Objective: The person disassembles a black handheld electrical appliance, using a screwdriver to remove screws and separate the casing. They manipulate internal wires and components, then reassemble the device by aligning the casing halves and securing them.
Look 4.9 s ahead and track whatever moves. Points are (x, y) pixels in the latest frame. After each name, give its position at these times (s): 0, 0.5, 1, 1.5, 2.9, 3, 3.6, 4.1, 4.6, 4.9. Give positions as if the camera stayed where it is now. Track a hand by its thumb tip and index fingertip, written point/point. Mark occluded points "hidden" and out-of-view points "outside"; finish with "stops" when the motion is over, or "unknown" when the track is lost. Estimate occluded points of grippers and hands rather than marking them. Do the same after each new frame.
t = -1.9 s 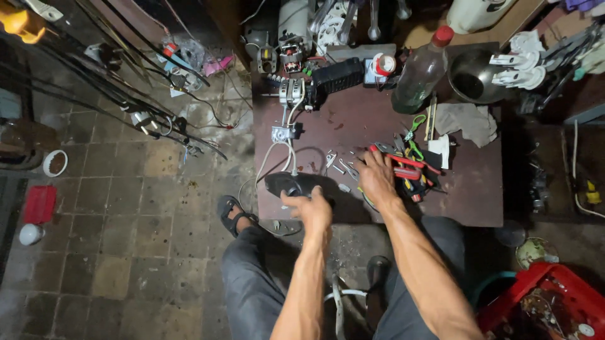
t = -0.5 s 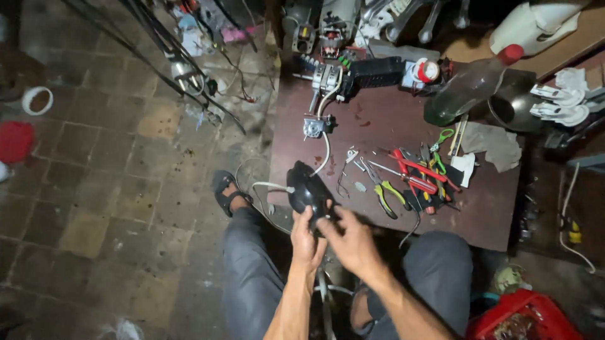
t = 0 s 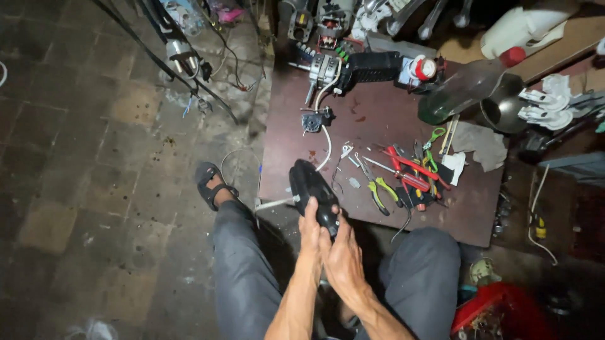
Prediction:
black plastic appliance housing with white cord: (313, 192) (319, 190) (330, 190) (316, 192) (328, 199) (326, 201) (327, 205) (316, 201) (307, 197) (314, 201)
small black plastic end cap: (336, 232) (346, 232) (353, 239) (373, 219) (386, 157) stops
left hand: (312, 198)/(326, 203) (323, 191)/(332, 196) (333, 188)/(338, 195) (311, 188)/(328, 190) (347, 231)/(313, 201) (344, 229)/(309, 202) (292, 223)/(288, 227) (307, 197)/(319, 199) (297, 191)/(305, 198) (307, 201)/(311, 204)
right hand: (323, 233)/(338, 212) (332, 225)/(345, 225) (342, 234)/(355, 244) (366, 225)/(378, 212) (313, 216)/(333, 200) (316, 214)/(332, 204) (327, 213)/(324, 183) (311, 215)/(312, 189) (356, 184)/(357, 175) (355, 182)/(354, 175)

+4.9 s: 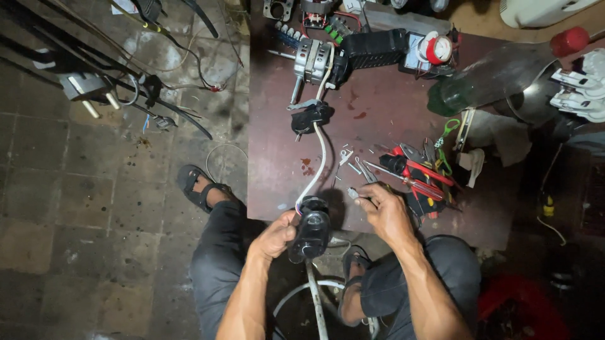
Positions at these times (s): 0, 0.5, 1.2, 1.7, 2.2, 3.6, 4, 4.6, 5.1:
black plastic appliance housing with white cord: (311, 229) (316, 228) (335, 219) (328, 223) (324, 229) (333, 217) (338, 208) (336, 207) (331, 209)
small gray-white plastic piece: (353, 193) (337, 203) hidden hidden hidden hidden hidden hidden hidden
left hand: (303, 233)/(308, 232) (305, 230)/(321, 225) (315, 223)/(337, 197) (308, 213)/(317, 227) (313, 204)/(345, 214) (319, 239)/(341, 214) (314, 233)/(338, 193) (325, 234)/(334, 188) (318, 238)/(335, 185)
right hand: (357, 200)/(356, 192) (349, 203)/(343, 205) (352, 231)/(356, 200) (330, 242)/(350, 207) (337, 230)/(340, 206) (349, 232)/(339, 215) (336, 228)/(357, 187) (338, 230)/(356, 186) (331, 241)/(350, 186)

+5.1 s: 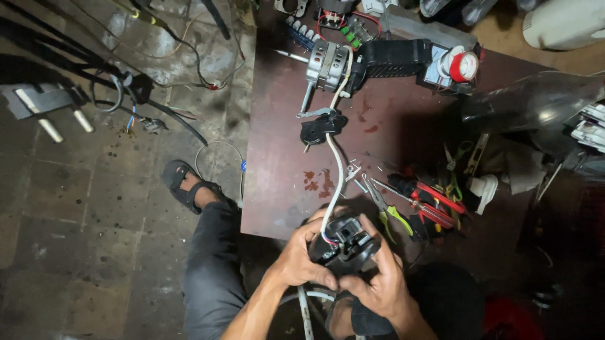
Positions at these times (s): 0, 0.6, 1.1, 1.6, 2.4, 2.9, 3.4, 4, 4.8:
black plastic appliance housing with white cord: (344, 246) (342, 248) (343, 254) (342, 259) (344, 260) (346, 249) (345, 238) stops
small gray-white plastic piece: hidden hidden hidden hidden (375, 224) (390, 240) (364, 234) (362, 236) hidden
left hand: (331, 285)/(349, 216) (335, 280)/(355, 220) (334, 287)/(360, 226) (325, 294)/(352, 224) (331, 298)/(349, 231) (341, 289)/(349, 225) (348, 285)/(343, 224) (350, 282)/(345, 233) (353, 268)/(346, 237)
right hand: (342, 283)/(365, 217) (360, 238)/(359, 222) (363, 236)/(362, 226) (361, 240)/(359, 229) (375, 238)/(377, 213) (388, 255)/(393, 234) (366, 250)/(380, 232) (359, 232)/(376, 219) (349, 245)/(361, 242)

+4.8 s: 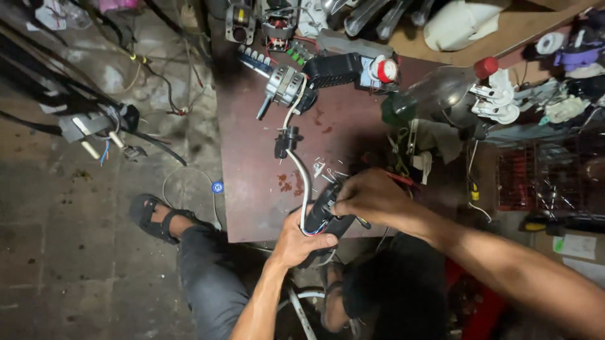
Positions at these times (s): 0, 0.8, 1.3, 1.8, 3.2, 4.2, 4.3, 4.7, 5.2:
black plastic appliance housing with white cord: (327, 219) (324, 220) (322, 223) (324, 222) (312, 228) (298, 223) (301, 223) (300, 221) (302, 227)
left hand: (337, 241)/(326, 218) (331, 235)/(310, 238) (324, 239)/(305, 238) (326, 253)/(326, 219) (322, 259)/(317, 202) (309, 247)/(302, 211) (310, 249)/(303, 216) (311, 245)/(302, 218) (313, 255)/(301, 231)
right hand: (330, 218)/(339, 216) (339, 210)/(339, 198) (336, 245)/(323, 178) (338, 241)/(327, 182) (308, 228)/(301, 226) (294, 206)/(301, 205) (300, 204)/(306, 201) (291, 198)/(310, 195) (328, 183)/(331, 176)

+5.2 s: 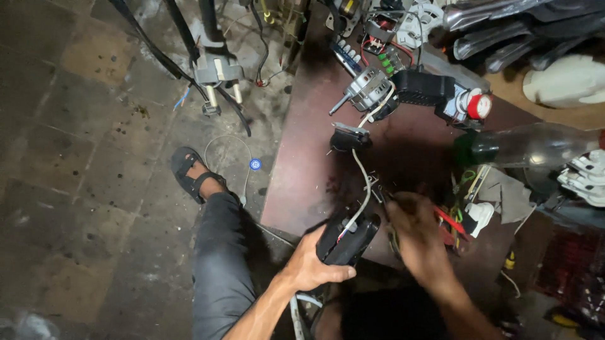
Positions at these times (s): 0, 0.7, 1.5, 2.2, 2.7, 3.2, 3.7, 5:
black plastic appliance housing with white cord: (347, 239) (334, 240) (336, 238) (336, 241) (330, 232) (328, 229) (328, 232) (349, 235)
left hand: (351, 271)/(342, 242) (343, 268)/(331, 247) (350, 266)/(346, 234) (342, 251)/(340, 244) (331, 241)/(338, 235) (322, 242)/(337, 236) (318, 244)/(338, 239) (345, 245)/(349, 224)
right hand: (393, 204)/(394, 197) (351, 201)/(356, 198) (358, 198)/(355, 197) (351, 251)/(362, 218) (362, 259)/(380, 242) (325, 284)/(318, 277) (347, 260)/(345, 244) (359, 272)/(387, 236)

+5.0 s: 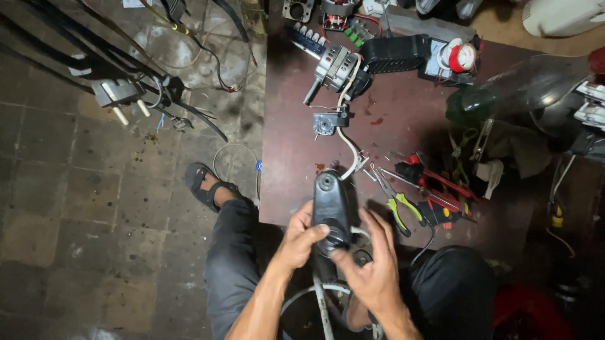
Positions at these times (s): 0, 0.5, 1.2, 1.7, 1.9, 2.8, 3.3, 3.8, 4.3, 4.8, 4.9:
black plastic appliance housing with white cord: (332, 217) (349, 226) (353, 226) (354, 226) (352, 228) (348, 232) (352, 225) (350, 222) (350, 224) (349, 230) (351, 231)
left hand: (328, 228)/(332, 207) (350, 240)/(345, 212) (340, 209)/(350, 203) (336, 207)/(333, 201) (332, 205)/(345, 201) (359, 232)/(347, 207) (366, 237)/(349, 201) (360, 227)/(348, 198) (359, 230)/(350, 197) (357, 231)/(360, 208) (356, 233)/(363, 208)
right hand: (335, 251)/(363, 211) (338, 254)/(371, 222) (347, 238)/(375, 216) (352, 232)/(372, 212) (350, 232)/(368, 211) (373, 183)/(369, 178) (358, 181)/(362, 168) (352, 180)/(349, 176) (373, 200)/(363, 184) (364, 194)/(353, 181) (369, 188)/(355, 181)

